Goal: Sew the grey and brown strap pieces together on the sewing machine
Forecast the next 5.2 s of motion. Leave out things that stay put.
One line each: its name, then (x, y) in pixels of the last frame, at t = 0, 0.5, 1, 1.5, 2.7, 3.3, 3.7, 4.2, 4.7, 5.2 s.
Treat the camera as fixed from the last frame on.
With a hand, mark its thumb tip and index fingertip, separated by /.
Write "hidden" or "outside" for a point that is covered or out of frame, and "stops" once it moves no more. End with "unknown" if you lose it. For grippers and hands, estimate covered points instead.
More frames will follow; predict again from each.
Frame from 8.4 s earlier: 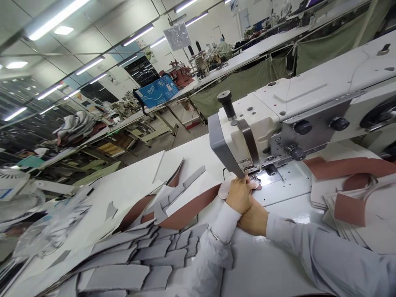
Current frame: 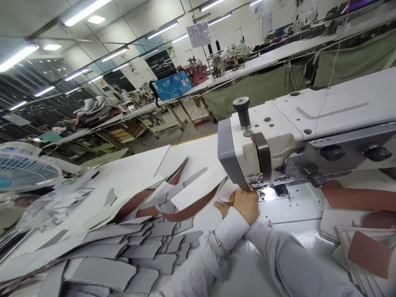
brown and grey strap with joined end piece: (207, 191) (208, 191) (197, 209) (202, 281) (192, 264) (197, 265) (195, 266) (190, 266) (214, 274) (210, 270)
left hand: (254, 209)/(256, 203) (252, 206)/(255, 202) (241, 208)/(243, 212) (206, 278)/(211, 269) outside/(231, 296) outside/(249, 291) outside/(245, 295) (220, 293)/(232, 292) (216, 269)/(220, 267) (203, 255)/(207, 250)

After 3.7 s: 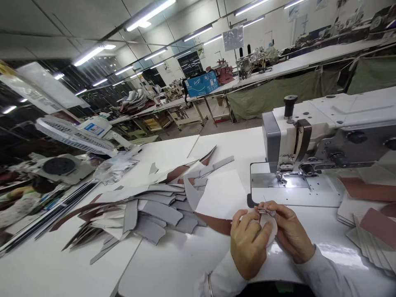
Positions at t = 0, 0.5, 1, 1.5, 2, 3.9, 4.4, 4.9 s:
brown and grey strap with joined end piece: (236, 206) (231, 207) (246, 218) (244, 214) (248, 218) hidden hidden outside
left hand: (263, 225)/(273, 226) (256, 222)/(263, 223) (250, 213)/(250, 216) (241, 202)/(241, 204) (247, 218)/(246, 216) unknown
right hand: (272, 215)/(269, 209) (269, 211)/(266, 209) (267, 211)/(266, 209) (264, 218)/(261, 211) (268, 209)/(268, 202) unknown

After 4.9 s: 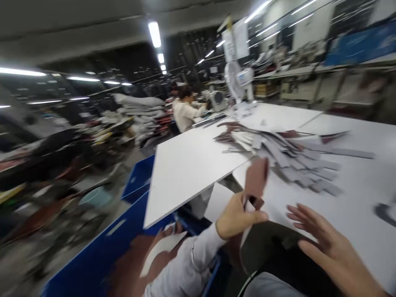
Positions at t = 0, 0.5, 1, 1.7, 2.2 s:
brown and grey strap with joined end piece: (251, 190) outside outside outside outside
left hand: (272, 218)/(262, 199) outside/(389, 253) outside outside outside
right hand: (303, 242)/(302, 209) outside outside outside outside

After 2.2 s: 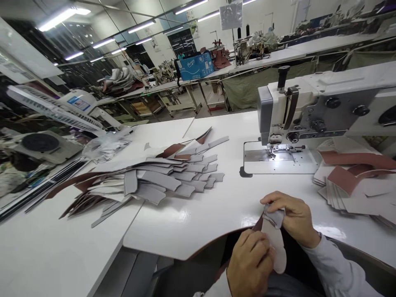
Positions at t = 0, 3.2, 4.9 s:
brown and grey strap with joined end piece: (271, 235) outside hidden
left hand: (273, 252)/(278, 256) (8, 271)/outside (365, 170)/(364, 157)
right hand: (271, 210)/(270, 215) (152, 168)/(153, 162) unknown

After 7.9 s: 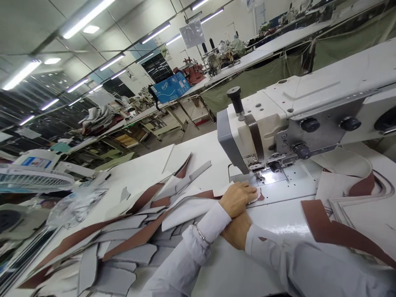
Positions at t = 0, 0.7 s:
long brown and grey strap piece: (192, 210) (193, 201)
left hand: (250, 197)/(257, 198) (251, 186)/(260, 186)

